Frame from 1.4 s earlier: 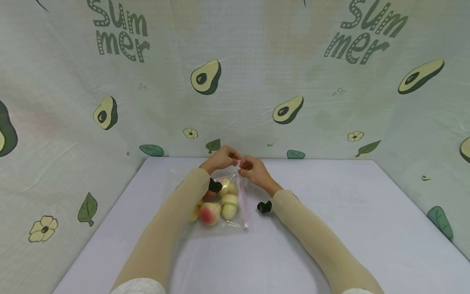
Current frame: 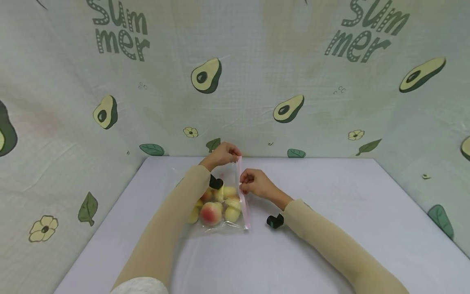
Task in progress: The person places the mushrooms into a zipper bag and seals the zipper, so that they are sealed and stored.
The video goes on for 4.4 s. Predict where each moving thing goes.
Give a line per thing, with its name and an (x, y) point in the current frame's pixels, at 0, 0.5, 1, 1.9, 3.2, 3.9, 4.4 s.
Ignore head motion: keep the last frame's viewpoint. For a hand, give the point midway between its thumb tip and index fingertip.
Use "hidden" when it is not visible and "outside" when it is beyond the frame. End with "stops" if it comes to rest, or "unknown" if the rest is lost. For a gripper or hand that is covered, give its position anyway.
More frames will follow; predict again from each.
right hand: (242, 187) (244, 194) (245, 199) (248, 210) (250, 232) (250, 236) (263, 221)

